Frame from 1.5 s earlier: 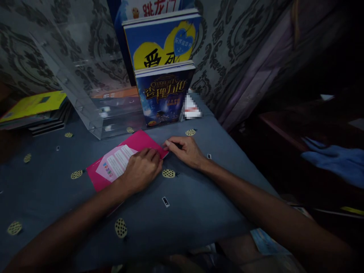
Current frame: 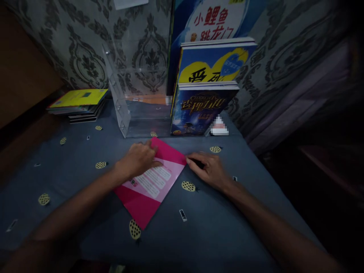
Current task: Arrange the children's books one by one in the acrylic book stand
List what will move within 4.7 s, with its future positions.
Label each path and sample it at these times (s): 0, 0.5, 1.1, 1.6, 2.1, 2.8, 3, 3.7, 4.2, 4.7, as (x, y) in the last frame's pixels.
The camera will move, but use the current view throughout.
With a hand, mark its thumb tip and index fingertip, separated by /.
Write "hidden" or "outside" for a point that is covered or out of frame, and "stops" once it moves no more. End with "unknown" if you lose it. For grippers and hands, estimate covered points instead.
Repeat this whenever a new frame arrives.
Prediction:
pink picture book: (150, 177) (153, 170) (152, 168) (153, 167) (154, 167) (154, 168) (155, 169) (154, 169) stops
left hand: (161, 163)/(154, 152) (158, 152)/(147, 145) (160, 156)/(170, 147) (172, 181)/(176, 178) (176, 206)/(178, 190) (178, 208)/(174, 199) (178, 207)/(175, 199) (178, 208)/(175, 199) (180, 207)/(175, 199) (181, 203)/(175, 195)
right hand: (187, 159)/(182, 163) (170, 152)/(166, 146) (171, 153)/(166, 140) (171, 154)/(167, 142) (172, 162)/(167, 151) (177, 196)/(170, 172) (178, 198)/(169, 173) (178, 203)/(169, 173) (178, 204)/(170, 174) (179, 198)/(170, 174)

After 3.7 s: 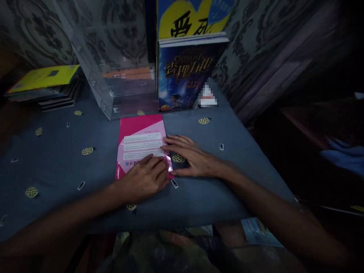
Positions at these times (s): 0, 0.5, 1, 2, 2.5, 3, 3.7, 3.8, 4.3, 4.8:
left hand: (170, 178)/(167, 171) (171, 177)/(167, 170) (172, 174)/(167, 167) (171, 172)/(169, 164) (170, 174)/(169, 164) (175, 173)/(170, 162) (176, 172)/(172, 162) (177, 174)/(172, 162) (170, 168)/(177, 157) (167, 167)/(173, 158)
right hand: (170, 174)/(159, 148) (170, 175)/(160, 149) (171, 170)/(161, 149) (172, 162)/(165, 151) (169, 158)/(165, 150) (170, 157)/(163, 144) (159, 127)/(154, 117) (158, 127)/(154, 116) (158, 132)/(154, 117) (161, 144)/(156, 127)

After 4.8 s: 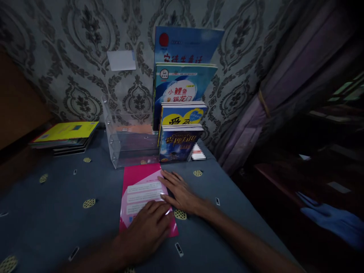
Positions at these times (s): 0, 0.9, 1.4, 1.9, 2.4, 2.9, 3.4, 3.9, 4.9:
pink picture book: (145, 197) (145, 198) (145, 199) (145, 198) (144, 198) (145, 198) (146, 201) (147, 212) (154, 188)
left hand: (169, 226)/(174, 216) (140, 185)/(145, 181) (137, 183)/(141, 177) (122, 172)/(119, 164) (133, 182)/(131, 173) (133, 183)/(130, 171) (134, 183)/(132, 171) (137, 185)/(135, 171) (129, 179)/(135, 175)
right hand: (161, 197)/(157, 178) (164, 203)/(157, 185) (164, 203)/(157, 185) (165, 203)/(157, 185) (164, 204)/(156, 185) (164, 198)/(165, 171) (165, 191)/(167, 172) (166, 195)/(160, 186) (172, 186)/(166, 178)

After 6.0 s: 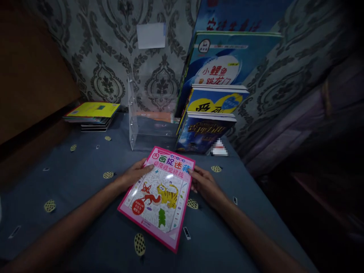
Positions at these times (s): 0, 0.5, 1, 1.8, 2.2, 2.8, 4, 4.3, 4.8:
pink picture book: (160, 194) (150, 190) (150, 189) (151, 187) (151, 187) (153, 191) (158, 187) stops
left hand: (156, 166)/(156, 164) (150, 168)/(151, 160) (181, 198)/(178, 176) (178, 191)/(177, 185) (178, 193)/(175, 184) (160, 173)/(156, 166) (176, 211)/(184, 201) (177, 208)/(183, 197) (147, 165)/(143, 151)
right hand: (186, 169)/(183, 170) (185, 174)/(181, 173) (187, 175)/(181, 172) (190, 171)/(184, 169) (188, 174)/(181, 172) (183, 177)/(177, 174) (176, 170)/(169, 161) (175, 176)/(169, 165) (172, 195)/(166, 178)

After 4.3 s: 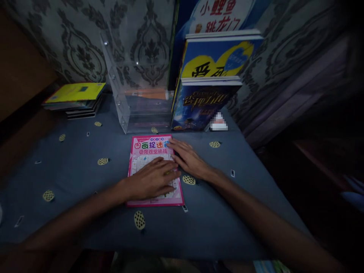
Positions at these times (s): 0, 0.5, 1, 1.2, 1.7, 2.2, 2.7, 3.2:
pink picture book: (154, 168) (154, 170) (157, 171) (159, 172) (152, 156) (156, 158) (137, 109) hidden
left hand: (174, 186)/(180, 175) (141, 148)/(136, 134) unknown
right hand: (172, 156)/(164, 146) (169, 174)/(162, 159) (167, 167)/(172, 145) (171, 157)/(177, 142) (175, 143)/(178, 120) (182, 150)/(178, 133) (177, 95)/(166, 83) unknown

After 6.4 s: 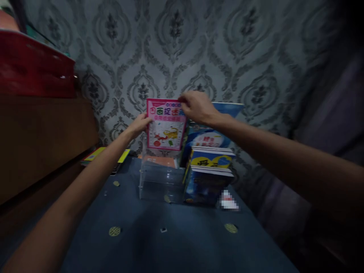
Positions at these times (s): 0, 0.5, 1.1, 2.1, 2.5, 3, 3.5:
left hand: (156, 122)/(158, 119) (159, 122)/(157, 125) (159, 122)/(158, 127) (160, 123)/(158, 126) (160, 128)/(158, 127) (129, 158)/(124, 151) (122, 162)/(118, 160)
right hand: (184, 104)/(178, 104) (186, 107)/(179, 104) (186, 131)/(176, 126) (165, 229)/(158, 223) (164, 232)/(157, 228) (164, 230)/(157, 230) (164, 233)/(157, 231)

